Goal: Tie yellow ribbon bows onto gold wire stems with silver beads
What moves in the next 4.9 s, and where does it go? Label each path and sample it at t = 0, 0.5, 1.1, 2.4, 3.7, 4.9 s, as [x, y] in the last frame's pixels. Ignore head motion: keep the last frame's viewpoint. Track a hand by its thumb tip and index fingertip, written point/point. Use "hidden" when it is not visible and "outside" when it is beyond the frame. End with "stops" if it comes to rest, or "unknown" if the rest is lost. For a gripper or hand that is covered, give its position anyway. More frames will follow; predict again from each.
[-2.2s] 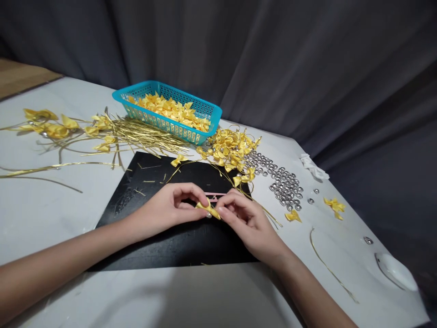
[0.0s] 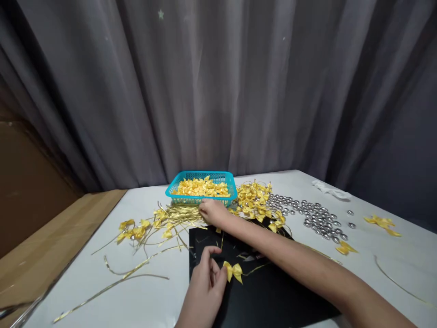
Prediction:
short gold wire tie: hidden [234, 240] [247, 268] [243, 258] [240, 281] [239, 287]
left hand: [228, 262]/[221, 254] [228, 255]/[213, 237] [234, 299]/[252, 274] [215, 255]/[225, 253] [240, 284]/[225, 304] [236, 293]/[223, 302]
right hand: [194, 211]/[194, 206] [228, 244]/[226, 250] [243, 267]/[241, 272] [253, 245]/[252, 248] [241, 273]/[246, 287] [237, 285]/[245, 287]

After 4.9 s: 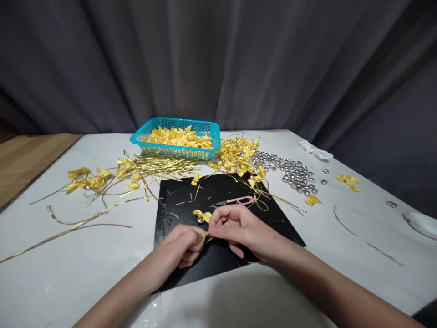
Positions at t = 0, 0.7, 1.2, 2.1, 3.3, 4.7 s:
short gold wire tie: [206, 235] [204, 234] [208, 239] [208, 232] [208, 230] [210, 254]
left hand: [202, 240]/[186, 248] [202, 237]/[191, 249] [202, 240]/[192, 253] [205, 228]/[199, 243] [208, 224]/[205, 240] [198, 219]/[199, 214]
right hand: [203, 234]/[212, 235] [195, 241]/[212, 239] [202, 242]/[215, 241] [202, 230]/[213, 232] [204, 223]/[211, 227] [213, 246]/[215, 254]

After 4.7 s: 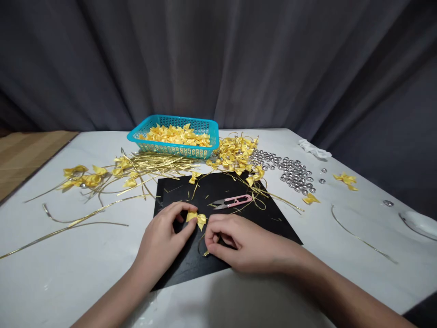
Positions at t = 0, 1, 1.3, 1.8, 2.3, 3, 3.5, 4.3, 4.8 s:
yellow ribbon bow with gold cord and silver bead: [197, 220] [197, 222] [200, 228] [201, 226] [203, 229] [202, 233] [202, 233] [199, 236] [200, 238]
left hand: [196, 218]/[197, 212] [203, 224]/[200, 215] [204, 226]/[199, 225] [202, 222]/[195, 223] [204, 227]/[201, 225] [202, 226]/[200, 229] [206, 227]/[200, 229] [205, 234]/[188, 228] [205, 224]/[198, 236]
right hand: [210, 245]/[212, 253] [204, 227]/[204, 234] [208, 221]/[207, 227] [201, 230]/[205, 237] [208, 220]/[208, 227] [206, 223]/[205, 229] [206, 224]/[206, 231] [204, 231]/[205, 234] [205, 233]/[205, 236]

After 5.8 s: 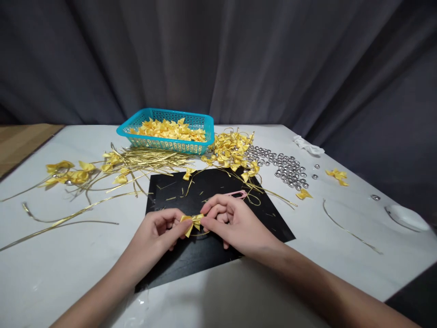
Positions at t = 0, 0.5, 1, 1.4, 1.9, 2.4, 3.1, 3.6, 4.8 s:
yellow ribbon bow with gold cord and silver bead: [192, 221] [184, 216] [184, 218] [181, 206] [181, 207] [178, 206] [185, 218] [193, 229] [112, 171]
left hand: [197, 219]/[183, 238] [185, 215]/[175, 232] [183, 215]/[173, 234] [182, 206]/[177, 221] [181, 206]/[173, 221] [177, 205]/[173, 220] [184, 216]/[179, 234] [192, 222]/[181, 241] [113, 175]/[114, 179]
right hand: [198, 220]/[202, 217] [190, 230]/[188, 221] [214, 198]/[215, 211] [204, 221]/[215, 239] [207, 222]/[216, 242] [210, 209]/[218, 227] [209, 201]/[212, 214] [215, 197]/[215, 209] [223, 257]/[218, 270]

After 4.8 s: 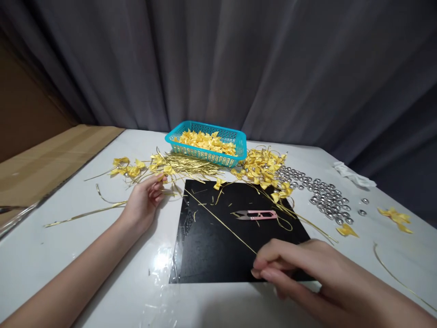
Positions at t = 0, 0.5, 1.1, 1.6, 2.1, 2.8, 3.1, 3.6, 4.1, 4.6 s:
yellow ribbon bow with gold cord and silver bead: [166, 172] [184, 182] [191, 188] [221, 217] [232, 232] [233, 233] [233, 234] [232, 233] [233, 235] [232, 237]
left hand: [165, 175]/[166, 179] [183, 183]/[181, 190] [193, 189]/[192, 197] [223, 215]/[216, 233] [232, 230]/[218, 251] [230, 233]/[222, 252] [231, 231]/[223, 250] [232, 232]/[224, 251] [232, 235]/[224, 255] [231, 238]/[218, 257]
right hand: [264, 273]/[258, 285] [233, 326]/outside [207, 289]/[205, 311] [238, 245]/[233, 250] [249, 245]/[244, 253] [252, 246]/[248, 257] [250, 246]/[251, 260] [245, 244]/[248, 255] [246, 245]/[249, 257] [246, 247]/[243, 256]

